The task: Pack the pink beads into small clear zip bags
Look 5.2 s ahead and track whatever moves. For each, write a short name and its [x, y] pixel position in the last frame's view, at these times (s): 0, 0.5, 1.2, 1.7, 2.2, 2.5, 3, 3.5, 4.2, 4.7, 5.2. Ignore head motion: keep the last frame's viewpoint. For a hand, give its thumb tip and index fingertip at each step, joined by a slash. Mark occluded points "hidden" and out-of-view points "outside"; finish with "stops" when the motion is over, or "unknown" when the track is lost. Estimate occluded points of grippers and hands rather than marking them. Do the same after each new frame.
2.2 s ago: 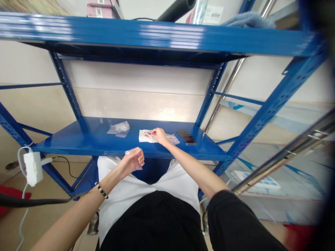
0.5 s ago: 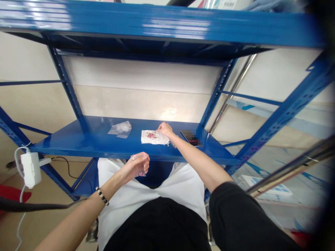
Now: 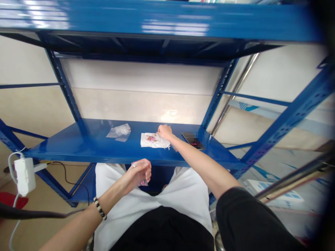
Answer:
small clear zip bag: [143, 181] [146, 180] [146, 179] [145, 178] [145, 180] [144, 180] [145, 185] [151, 194] [156, 204] [158, 191] [158, 179]
left hand: [149, 162]/[150, 167] [150, 162]/[151, 167] [150, 162]/[151, 166] [150, 160]/[151, 165] [149, 159]/[149, 167] [148, 161]/[153, 165] [157, 173]/[153, 172] [161, 187]/[161, 187] [165, 193]/[166, 197] [163, 200]/[172, 186] [163, 194]/[168, 181]
right hand: [157, 132]/[158, 132] [156, 131]/[158, 132] [157, 132]/[158, 133] [160, 129]/[155, 127] [151, 140]/[152, 141] [152, 140]/[152, 141] [152, 161]/[152, 161] [158, 174]/[157, 175] [157, 180]/[159, 188] [162, 172]/[162, 178] [166, 166]/[165, 164]

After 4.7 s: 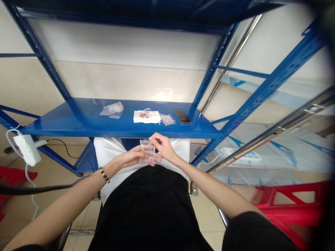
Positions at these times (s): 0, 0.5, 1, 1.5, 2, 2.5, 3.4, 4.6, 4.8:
small clear zip bag: [148, 152] [148, 144] [142, 137] [142, 135] [145, 135] [147, 135] [148, 137] [138, 137] [140, 137]
left hand: [151, 157]/[159, 149] [152, 154]/[156, 146] [146, 147]/[150, 137] [147, 145]/[147, 137] [146, 143]/[146, 138] [145, 143]/[145, 139] [146, 146]/[148, 141] [140, 133]/[143, 136] [142, 135]/[145, 138]
right hand: [151, 139]/[152, 144] [155, 134]/[154, 133] [149, 141]/[149, 143] [150, 139]/[149, 142] [148, 142]/[147, 142] [147, 145]/[145, 142] [148, 147]/[147, 150] [150, 115]/[149, 116] [149, 116]/[149, 116]

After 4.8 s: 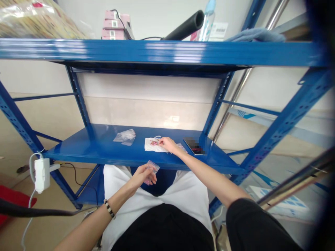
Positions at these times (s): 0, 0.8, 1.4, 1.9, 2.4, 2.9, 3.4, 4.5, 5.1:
small clear zip bag: [152, 169] [158, 179] [158, 185] [162, 186] [164, 182] [162, 183] [161, 182] [159, 184] [154, 188]
left hand: [154, 167]/[156, 170] [161, 176]/[165, 177] [161, 177]/[165, 177] [159, 175]/[157, 175] [158, 174]/[157, 174] [157, 173]/[157, 175] [157, 173]/[158, 175] [159, 174]/[159, 177] [157, 173]/[154, 177]
right hand: [159, 145]/[159, 145] [164, 173]/[163, 175] [165, 176]/[166, 179] [165, 176]/[163, 177] [167, 172]/[165, 166] [165, 173]/[164, 168] [164, 175]/[161, 166] [162, 175]/[164, 179] [161, 175]/[162, 179]

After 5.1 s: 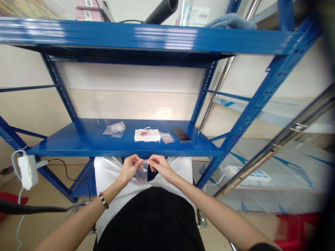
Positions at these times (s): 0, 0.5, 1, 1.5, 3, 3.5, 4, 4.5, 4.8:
small clear zip bag: [142, 172] [142, 165] [154, 160] [145, 173] [171, 129] [169, 133] [167, 136] stops
left hand: [144, 159]/[142, 163] [141, 156]/[140, 159] [147, 160]/[148, 163] [146, 160]/[145, 165] [152, 177]/[147, 185] [147, 177]/[142, 181] [146, 178]/[143, 181] [148, 181]/[145, 184] [143, 166]/[139, 171]
right hand: [148, 160]/[149, 164] [149, 157]/[148, 162] [156, 149]/[156, 153] [145, 160]/[146, 168] [174, 122]/[176, 121] [151, 121]/[147, 112] [114, 131]/[113, 127] [121, 132]/[118, 131] [119, 130]/[117, 130]

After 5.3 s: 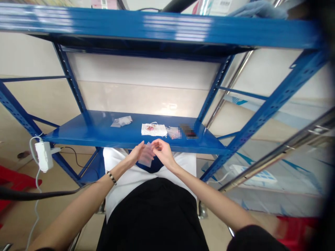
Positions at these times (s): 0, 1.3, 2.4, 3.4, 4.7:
small clear zip bag: [146, 155] [148, 161] [152, 159] hidden [140, 150]
left hand: [147, 143]/[153, 151] [150, 160]/[151, 160] [152, 160]/[154, 160] [152, 176]/[157, 170] [148, 152]/[144, 153]
right hand: [154, 150]/[151, 146] [152, 163]/[146, 158] [153, 160]/[148, 157] [146, 185]/[142, 175] [158, 128]/[156, 128]

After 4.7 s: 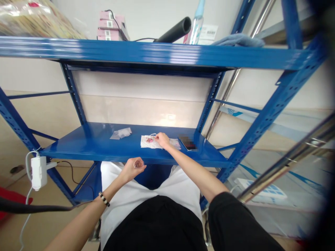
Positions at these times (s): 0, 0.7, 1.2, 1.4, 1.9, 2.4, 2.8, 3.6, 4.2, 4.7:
small clear zip bag: [138, 165] [138, 162] [142, 172] [142, 177] [143, 180] [144, 177] [143, 176] [147, 176] [147, 176] [144, 172]
left hand: [146, 166]/[142, 168] [147, 165]/[142, 166] [148, 170]/[146, 171] [149, 174]/[146, 176] [154, 173]/[152, 174] [154, 168]/[150, 171] [153, 168]/[150, 170] [158, 177]/[155, 179] [159, 179]/[155, 179] [155, 173]/[151, 174]
right hand: [157, 140]/[155, 139] [150, 142]/[150, 143] [143, 164]/[144, 166] [146, 165]/[145, 170] [148, 162]/[145, 167] [154, 137]/[153, 140] [153, 140]/[152, 139] [152, 140]/[151, 140] [153, 140]/[152, 139] [151, 138]/[151, 138]

